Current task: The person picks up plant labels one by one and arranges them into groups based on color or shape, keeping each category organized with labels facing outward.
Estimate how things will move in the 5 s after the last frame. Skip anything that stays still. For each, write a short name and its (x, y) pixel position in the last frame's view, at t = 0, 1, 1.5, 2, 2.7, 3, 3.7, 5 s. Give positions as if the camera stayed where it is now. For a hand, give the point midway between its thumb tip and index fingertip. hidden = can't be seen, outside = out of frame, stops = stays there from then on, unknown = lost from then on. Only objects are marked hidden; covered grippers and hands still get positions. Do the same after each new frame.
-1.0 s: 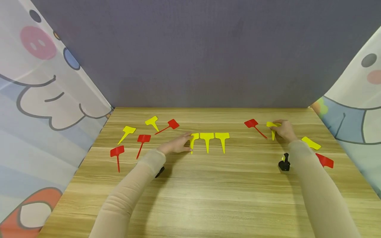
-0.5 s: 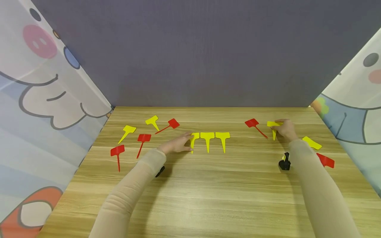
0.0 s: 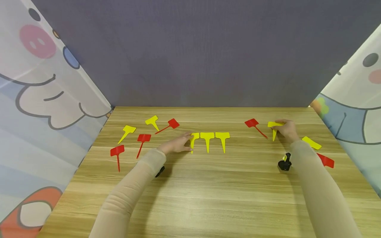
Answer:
yellow T-shaped plant label: (274, 128) (272, 126) (263, 126) (254, 129) (244, 133) (242, 134) (240, 136) (238, 137)
right hand: (278, 125) (276, 120) (266, 122) (257, 124) (246, 129) (244, 130) (243, 132) (242, 134)

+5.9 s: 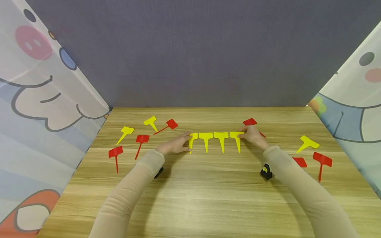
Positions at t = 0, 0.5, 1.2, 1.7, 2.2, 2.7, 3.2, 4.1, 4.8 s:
right hand: (240, 135) (242, 134) (251, 135) (262, 135) (274, 134) (286, 134) (297, 134) (311, 139) (311, 141)

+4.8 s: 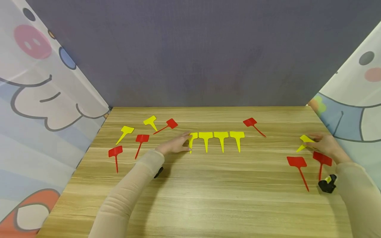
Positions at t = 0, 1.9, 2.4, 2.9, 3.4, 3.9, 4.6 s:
yellow T-shaped plant label: (307, 142) (304, 139) (296, 137) (288, 134) (274, 134) (264, 134) (257, 136)

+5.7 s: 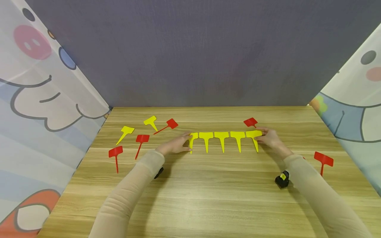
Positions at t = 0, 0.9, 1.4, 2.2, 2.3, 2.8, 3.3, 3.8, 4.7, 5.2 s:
right hand: (258, 134) (258, 135) (257, 135) (259, 138) (258, 139) (257, 143) stops

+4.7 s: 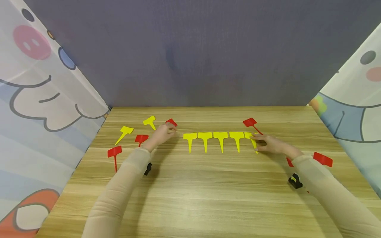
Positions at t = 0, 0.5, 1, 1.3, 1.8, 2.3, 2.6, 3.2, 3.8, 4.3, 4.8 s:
left hand: (175, 132) (164, 128) (157, 123) (154, 123) (150, 122) stops

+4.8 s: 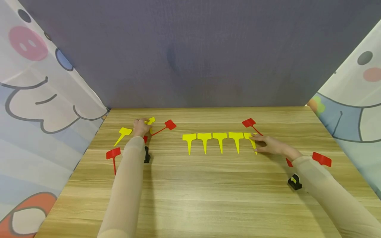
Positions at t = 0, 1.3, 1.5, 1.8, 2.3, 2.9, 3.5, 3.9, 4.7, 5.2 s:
yellow T-shaped plant label: (150, 124) (149, 124) (148, 125) (147, 125) (145, 120) (152, 119) (162, 128) (166, 134) (173, 139) (174, 140)
left hand: (146, 123) (144, 121) (143, 122) (140, 120) (136, 114) (143, 115) (153, 124) (159, 130) (165, 136) (167, 137)

